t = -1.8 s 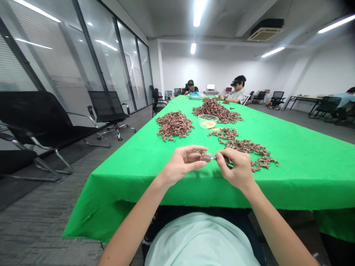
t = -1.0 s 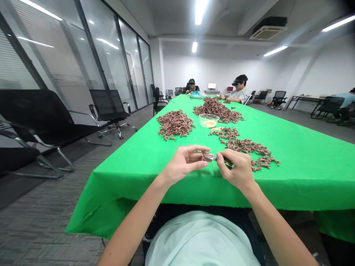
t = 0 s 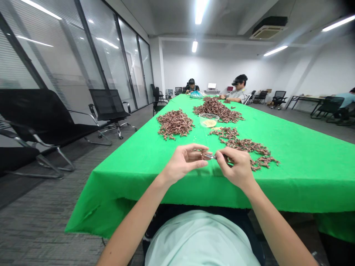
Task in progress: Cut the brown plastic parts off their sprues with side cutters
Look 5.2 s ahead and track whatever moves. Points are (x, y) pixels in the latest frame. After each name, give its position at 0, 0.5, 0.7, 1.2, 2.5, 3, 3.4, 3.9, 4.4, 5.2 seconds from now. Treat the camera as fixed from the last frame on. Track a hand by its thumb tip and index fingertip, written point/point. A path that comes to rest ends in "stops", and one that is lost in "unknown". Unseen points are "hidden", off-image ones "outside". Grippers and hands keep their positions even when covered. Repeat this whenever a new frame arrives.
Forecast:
left hand: (210, 165)/(209, 151) (210, 165)/(210, 151) (210, 165)/(210, 151) (210, 167)/(211, 153) (176, 122)/(174, 113) (164, 117)/(160, 118) unknown
right hand: (218, 155)/(217, 161) (218, 154)/(219, 161) (218, 154)/(218, 161) (218, 154)/(219, 163) (221, 151)/(222, 164) (221, 150)/(222, 164) (219, 152)/(222, 165) (217, 155)/(221, 166) (215, 156)/(218, 166) (213, 158)/(216, 168)

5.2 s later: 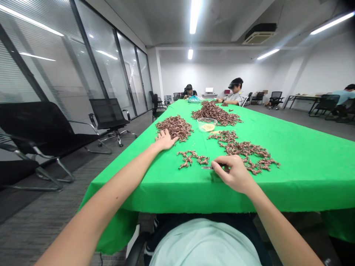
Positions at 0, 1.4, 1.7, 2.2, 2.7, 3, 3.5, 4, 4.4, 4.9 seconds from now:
left hand: (179, 137)/(166, 129) (185, 139)/(177, 127) (185, 139)/(177, 126) (183, 138)/(175, 125) (192, 146)/(196, 140) (194, 148)/(197, 146) (194, 147)/(195, 146) (194, 143)/(194, 143) (194, 149)/(195, 148) (191, 144)/(194, 141)

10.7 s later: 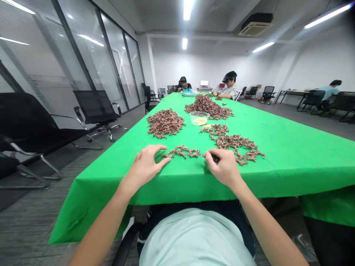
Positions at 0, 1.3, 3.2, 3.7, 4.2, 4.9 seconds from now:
side cutters with black handles: (206, 157) (204, 128) hidden hidden (212, 133) (222, 124)
left hand: (170, 158)/(168, 151) (179, 141)/(182, 145) (179, 144)/(188, 128) unknown
right hand: (206, 153)/(209, 163) (202, 125)/(209, 132) unknown

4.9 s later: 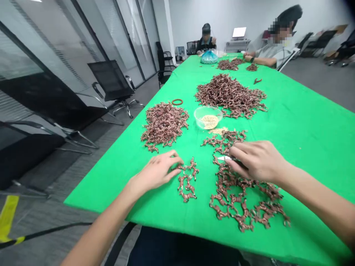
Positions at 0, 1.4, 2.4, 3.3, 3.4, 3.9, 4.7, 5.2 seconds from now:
side cutters with black handles: (231, 159) (185, 164) (192, 162) (190, 164) (189, 166) (189, 167) (189, 168) (190, 164)
brown plastic animal part: (183, 168) (175, 163) (177, 158) (176, 159) (176, 161) (177, 164) (179, 166) (180, 159)
left hand: (181, 170)/(183, 165) (177, 167)/(179, 159) (178, 163)/(180, 153) (181, 167)/(183, 157) (182, 169)/(185, 159) (182, 172)/(187, 162) (182, 174)/(187, 163) (181, 169)/(182, 155)
right hand: (226, 160)/(235, 159) (184, 164)/(187, 163) (192, 163)/(191, 161) (190, 165)/(190, 164) (189, 166)/(190, 165) (188, 167)/(189, 166) (187, 167)/(189, 171) (189, 162)/(192, 166)

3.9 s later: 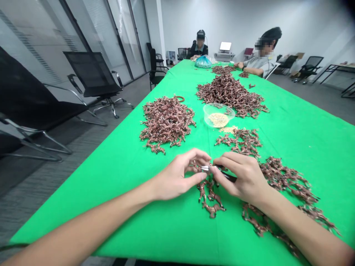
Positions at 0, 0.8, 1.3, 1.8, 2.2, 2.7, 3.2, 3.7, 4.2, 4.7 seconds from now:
side cutters with black handles: (214, 169) (214, 171) (215, 165) (219, 164) (221, 160) (219, 162) (219, 161) (220, 160) (219, 161) (218, 162)
brown plastic animal part: (196, 166) (198, 168) (199, 160) (159, 125) hidden hidden hidden hidden hidden hidden
left hand: (209, 176)/(213, 163) (209, 179)/(214, 164) (208, 171)/(204, 154) (167, 129)/(164, 114) (166, 131)/(164, 122) (181, 142)/(166, 114) (181, 138)/(166, 112) (181, 135)/(167, 109) (181, 133)/(167, 107) (181, 130)/(167, 106)
right hand: (214, 169)/(213, 168) (214, 169)/(213, 175) (216, 163)/(216, 168) (218, 162)/(217, 166) (220, 158)/(219, 163) (219, 159)/(218, 164) (219, 159)/(218, 164) (220, 157)/(218, 163) (217, 159)/(216, 164) (217, 159)/(216, 166)

